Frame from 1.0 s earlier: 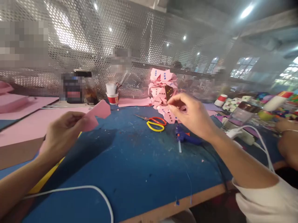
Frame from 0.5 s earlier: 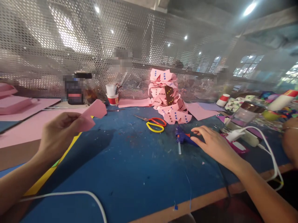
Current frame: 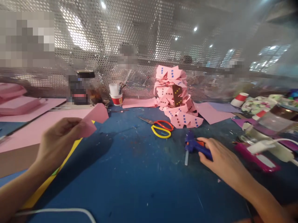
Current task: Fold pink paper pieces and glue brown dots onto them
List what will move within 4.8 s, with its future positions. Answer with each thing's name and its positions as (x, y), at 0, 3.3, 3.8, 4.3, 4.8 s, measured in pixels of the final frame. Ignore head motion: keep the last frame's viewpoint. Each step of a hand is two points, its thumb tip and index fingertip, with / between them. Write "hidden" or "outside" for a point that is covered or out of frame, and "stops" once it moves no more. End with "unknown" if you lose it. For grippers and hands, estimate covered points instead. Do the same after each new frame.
notched pink paper piece: (94, 118) hidden hidden (110, 130) (108, 130)
blue hot glue gun: (193, 144) (202, 157) (202, 157) (202, 157) hidden
right hand: (203, 151)/(199, 140) (197, 179)/(192, 173) (190, 203)/(184, 202) (187, 190)/(184, 194) (153, 156)/(155, 157)

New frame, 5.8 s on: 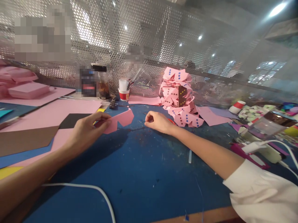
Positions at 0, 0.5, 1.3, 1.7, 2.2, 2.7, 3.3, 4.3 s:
notched pink paper piece: (118, 120) (118, 120) (115, 116) (118, 119) (126, 126) (129, 131) (130, 134) (132, 135)
blue hot glue gun: hidden (194, 142) (198, 141) (187, 124) (171, 132) (163, 140) (158, 145) (157, 147)
left hand: (111, 122)/(111, 121) (110, 123)/(111, 121) (110, 119)/(109, 118) (112, 122)/(111, 121) (118, 127)/(118, 126) (122, 130)/(122, 130) (123, 133)/(124, 133) (124, 135)/(125, 135)
right hand: (146, 123)/(147, 122) (193, 145)/(193, 141) (204, 147)/(204, 141) (187, 134)/(184, 135) (166, 140)/(164, 138) (159, 149)/(162, 146) (157, 154)/(160, 149) (158, 154)/(160, 150)

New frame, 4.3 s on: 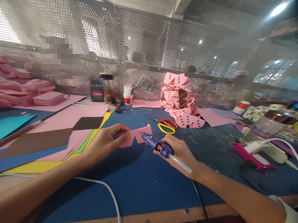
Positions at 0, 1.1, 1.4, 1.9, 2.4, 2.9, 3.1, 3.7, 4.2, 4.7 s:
notched pink paper piece: (136, 134) (135, 134) (135, 135) (128, 124) (117, 114) (111, 111) (112, 111) (116, 112) (114, 114) (115, 115)
blue hot glue gun: (158, 146) (158, 146) (158, 146) (172, 130) (178, 112) (163, 127) (163, 127) (147, 127) (148, 130) (148, 131)
left hand: (129, 134)/(129, 134) (129, 134)/(130, 135) (129, 134)/(130, 135) (124, 125)/(124, 126) (111, 117)/(112, 117) (109, 114)/(107, 113) (109, 114)/(107, 114) (111, 113)/(112, 114) (110, 116)/(110, 117) (110, 117)/(111, 117)
right hand: (160, 152)/(162, 148) (163, 151)/(163, 150) (162, 151)/(163, 150) (163, 141)/(167, 142) (169, 121)/(170, 125) (158, 133)/(159, 136) (158, 134)/(160, 136) (144, 133)/(147, 135) (145, 136)/(148, 138) (145, 137)/(147, 137)

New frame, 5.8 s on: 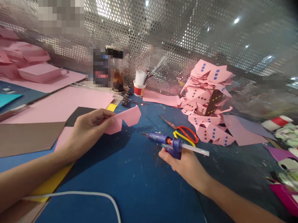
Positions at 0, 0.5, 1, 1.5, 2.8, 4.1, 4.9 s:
notched pink paper piece: (123, 118) (131, 130) (133, 132) (133, 134) (129, 125) (129, 126) (130, 129)
blue hot glue gun: (168, 141) (172, 148) (167, 151) (165, 151) (183, 144) (177, 160) (165, 149)
left hand: (117, 118)/(117, 118) (125, 128)/(125, 130) (127, 131)/(127, 133) (126, 133)/(127, 133) (122, 126)/(122, 125) (124, 127)/(122, 126) (124, 129)/(123, 129)
right hand: (161, 152)/(162, 153) (165, 154)/(168, 157) (161, 157)/(165, 157) (163, 158)/(163, 155) (175, 156)/(175, 157) (174, 169)/(183, 175) (159, 158)/(167, 158)

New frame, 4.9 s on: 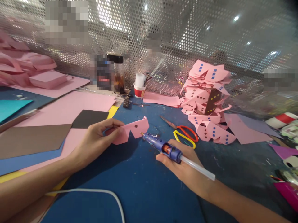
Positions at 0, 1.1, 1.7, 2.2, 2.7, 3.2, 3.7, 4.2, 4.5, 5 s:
blue hot glue gun: (164, 147) (161, 150) (160, 150) (161, 150) (161, 150) (160, 150) (160, 152) (161, 153) (163, 149) (160, 151)

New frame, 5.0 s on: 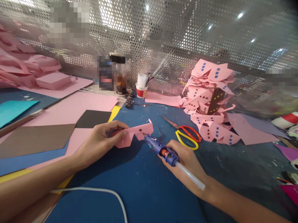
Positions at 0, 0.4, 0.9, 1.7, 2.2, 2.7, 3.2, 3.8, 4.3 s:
notched pink paper piece: (135, 132) (135, 132) (134, 132) (132, 129) (130, 127) (130, 128) (130, 128) (132, 130) (133, 133)
blue hot glue gun: (162, 151) (162, 152) (161, 153) (175, 144) (182, 143) (176, 154) (175, 154) (180, 155) (169, 156)
small brown paper dot: (141, 130) (141, 130) (140, 130) (137, 126) (136, 124) (135, 124) (135, 124) (138, 127) (139, 130)
left hand: (127, 131)/(129, 132) (127, 131)/(129, 132) (127, 131)/(129, 131) (127, 128)/(126, 130) (125, 127)/(125, 127) (125, 127)/(124, 128) (125, 127)/(124, 128) (126, 129)/(126, 130) (126, 132)/(127, 133)
right hand: (165, 157)/(167, 157) (166, 158)/(168, 158) (166, 157)/(168, 158) (167, 152)/(170, 158) (174, 155)/(181, 162) (175, 162)/(181, 166) (174, 163)/(181, 168) (173, 161)/(180, 167) (169, 161)/(170, 161)

